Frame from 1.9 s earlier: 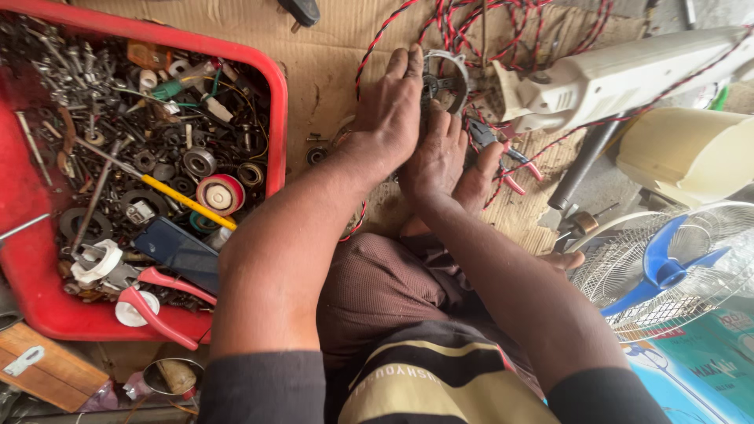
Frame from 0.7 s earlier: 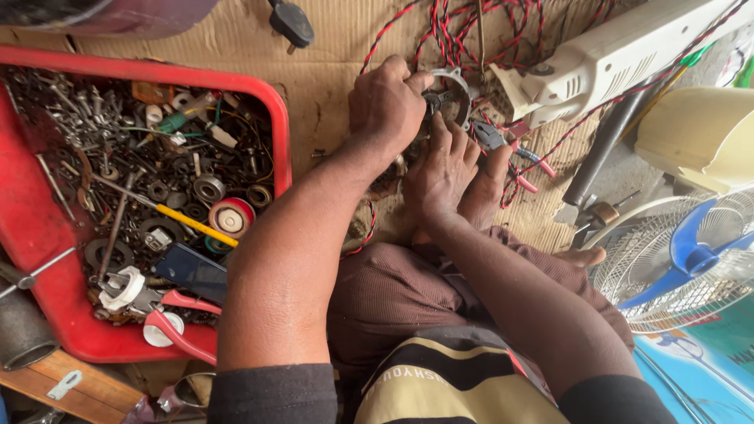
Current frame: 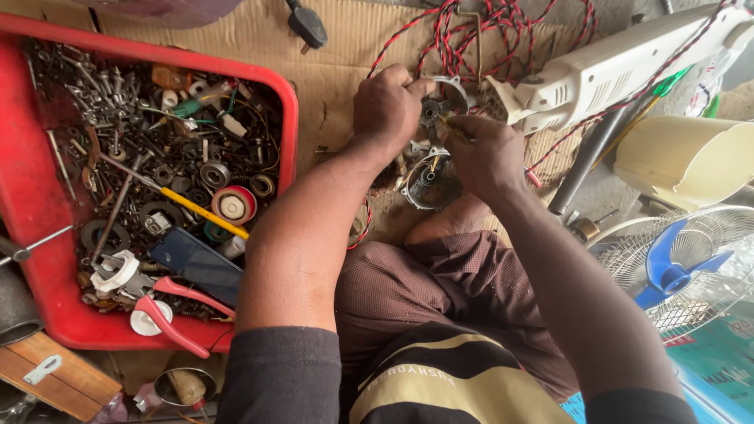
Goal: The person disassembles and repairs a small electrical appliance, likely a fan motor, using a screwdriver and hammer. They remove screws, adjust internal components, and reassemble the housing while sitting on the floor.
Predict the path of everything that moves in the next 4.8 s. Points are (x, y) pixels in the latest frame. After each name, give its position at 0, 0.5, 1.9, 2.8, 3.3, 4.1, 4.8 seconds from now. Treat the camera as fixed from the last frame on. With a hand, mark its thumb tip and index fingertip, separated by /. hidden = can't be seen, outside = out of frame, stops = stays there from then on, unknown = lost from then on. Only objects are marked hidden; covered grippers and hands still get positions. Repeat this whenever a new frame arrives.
round metal motor end cover: (438, 107) (439, 110) (441, 111) (440, 116) (436, 123) (424, 127) (434, 107)
short yellow screwdriver: (454, 128) (451, 119) (458, 143) (463, 128) (466, 120) (458, 150) (445, 137)
left hand: (432, 83)/(407, 96) (434, 84)/(411, 91) (431, 86)/(407, 97) (427, 91)/(402, 107) (409, 113)/(399, 92) (396, 124)/(385, 106) (402, 110)/(400, 91)
right hand: (448, 135)/(452, 119) (452, 128)/(441, 111) (439, 145)/(448, 128) (436, 142)/(479, 112) (452, 133)/(460, 115) (455, 159)/(457, 136) (449, 141)/(447, 132)

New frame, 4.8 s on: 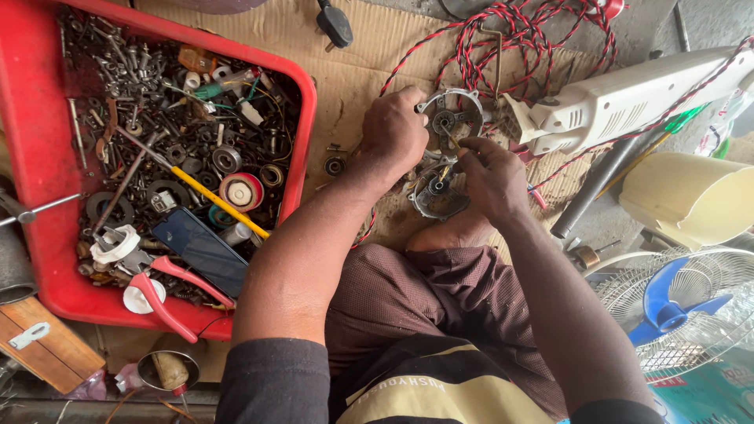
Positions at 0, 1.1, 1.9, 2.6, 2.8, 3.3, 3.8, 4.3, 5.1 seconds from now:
short yellow screwdriver: (458, 150) (469, 135) (465, 148) (470, 147) (472, 146) (475, 145) hidden hidden (467, 135)
left hand: (419, 118)/(420, 100) (412, 116)/(421, 112) (417, 110)/(419, 118) (415, 108)/(417, 104) (415, 106)/(419, 104) (416, 111)/(423, 101) (412, 120)/(427, 106) (409, 121)/(422, 96) (421, 105)/(421, 109)
right hand: (463, 153)/(461, 145) (466, 142)/(464, 130) (454, 144)/(453, 133) (450, 146)/(450, 131) (461, 145)/(454, 145) (465, 135)/(465, 137) (465, 113)/(477, 106) (475, 91)/(497, 83) (464, 142)/(464, 132)

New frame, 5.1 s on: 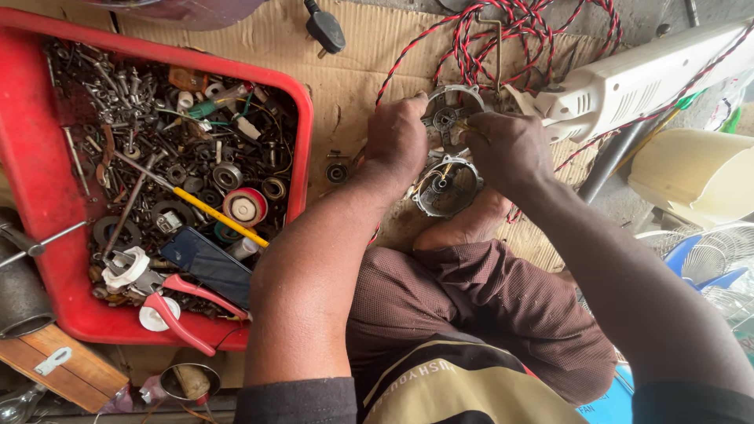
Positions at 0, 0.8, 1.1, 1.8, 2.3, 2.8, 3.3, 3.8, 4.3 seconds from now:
short yellow screwdriver: (471, 130) (457, 141) (462, 139) (474, 134) (484, 130) (460, 88) (460, 88) (438, 87) (487, 128)
left hand: (421, 102)/(421, 105) (411, 117)/(419, 98) (414, 114)/(421, 105) (413, 115)/(416, 136) (411, 109)/(421, 106) (411, 118)/(406, 85) (410, 121)/(407, 86) (412, 112)/(409, 85) (417, 109)/(426, 104)
right hand: (469, 137)/(468, 126) (452, 146)/(476, 120) (452, 149)/(469, 119) (451, 149)/(477, 125) (485, 132)/(485, 115) (455, 91)/(469, 74) (447, 94)/(461, 79) (428, 90)/(433, 77) (486, 130)/(512, 129)

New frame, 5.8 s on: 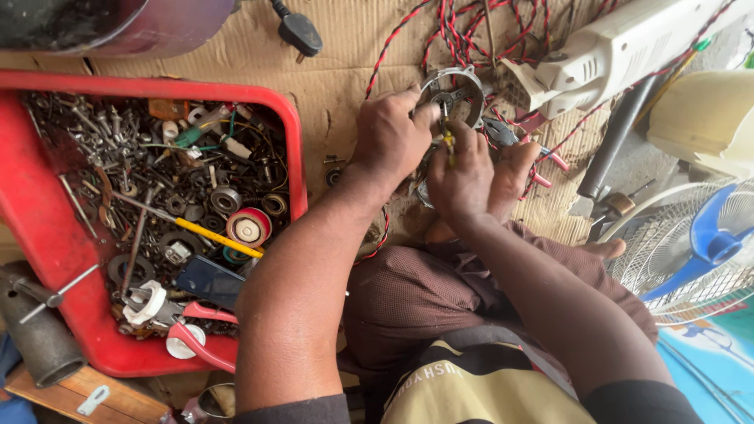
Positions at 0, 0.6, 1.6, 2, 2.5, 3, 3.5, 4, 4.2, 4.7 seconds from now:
round metal motor end cover: (450, 101) (453, 105) (453, 104) (452, 104) (454, 104) (452, 103) (455, 100) (456, 101) (456, 99) (455, 84)
short yellow screwdriver: (449, 139) (454, 126) (468, 136) (462, 133) (452, 130) (442, 128) (444, 121) (447, 121) (447, 119) (470, 129)
left hand: (432, 107)/(417, 91) (427, 85)/(408, 95) (429, 84)/(407, 95) (429, 84)/(407, 95) (428, 84)/(406, 94) (426, 84)/(408, 90) (426, 83)/(407, 93) (427, 82)/(412, 87) (427, 81)/(410, 86) (415, 75)/(417, 74)
right hand: (440, 144)/(448, 122) (447, 133)/(459, 126) (463, 135)/(460, 116) (462, 132)/(459, 115) (465, 123)/(461, 109) (436, 143)/(447, 119) (439, 151)/(447, 127) (443, 144)/(450, 124) (444, 137)/(454, 118) (459, 119)/(458, 103)

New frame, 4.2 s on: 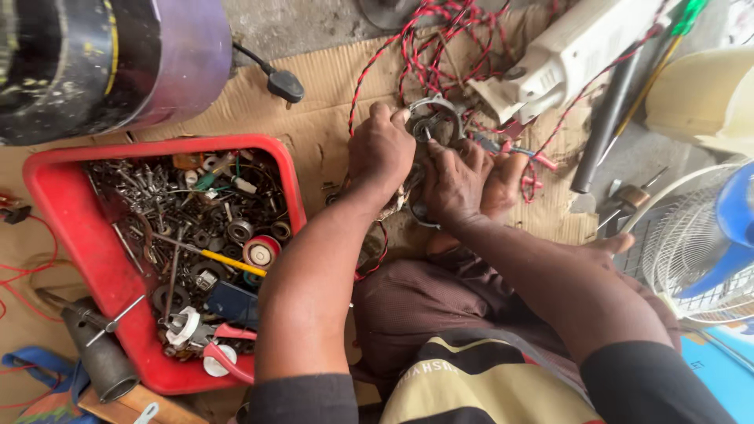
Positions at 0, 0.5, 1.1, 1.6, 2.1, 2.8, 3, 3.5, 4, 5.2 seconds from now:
round metal motor end cover: (434, 125) (430, 111) stops
short yellow screwdriver: (431, 144) (449, 154) (473, 167) (532, 202) (535, 216) (539, 220) (538, 219) (484, 248) (469, 284) (469, 284)
left hand: (402, 113)/(390, 119) (391, 109)/(394, 108) (359, 106)/(348, 92) (275, 332)/(260, 332) (286, 319)/(269, 327) (287, 320)/(271, 327) (288, 320)/(271, 328) (286, 320)/(270, 326) (286, 317)/(269, 323) (281, 338)/(281, 325)
right hand: (424, 160)/(429, 142) (433, 142)/(432, 128) (477, 174)/(461, 167) (538, 205)/(529, 186) (540, 222)/(534, 205) (545, 224)/(537, 205) (544, 224)/(536, 205) (498, 275)/(491, 247) (610, 220)/(605, 201) (604, 168)/(610, 156)

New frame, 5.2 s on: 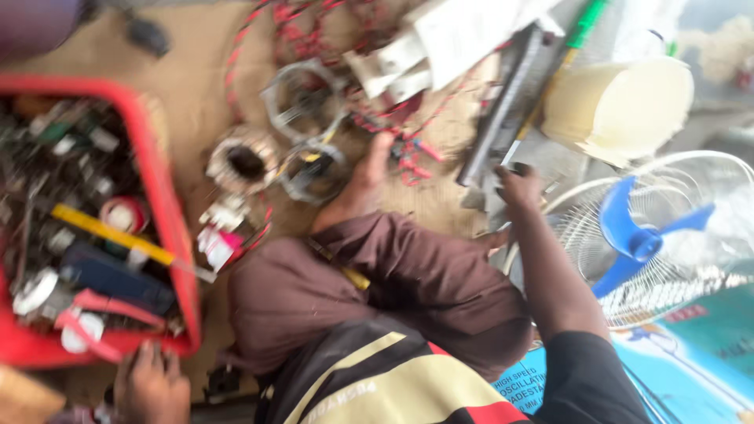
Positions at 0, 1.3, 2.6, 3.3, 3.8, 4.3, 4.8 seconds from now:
round metal motor end cover: (305, 104) (305, 104) (305, 104) (311, 117) stops
long yellow screwdriver with green handle: (536, 108) hidden (422, 241) (377, 207) (366, 211) (351, 215) (358, 215)
left hand: (146, 333)/(151, 319) (197, 352)/(192, 343) (262, 160)/(245, 136) (309, 160)/(266, 95) (308, 164)/(268, 96) (312, 166)/(269, 96) (315, 164)/(270, 96)
right hand: (498, 173)/(506, 163) (521, 255)/(524, 246) (476, 333)/(477, 300) (411, 279)/(415, 253) (396, 287)/(399, 261) (368, 284)/(376, 260) (383, 281)/(382, 262)

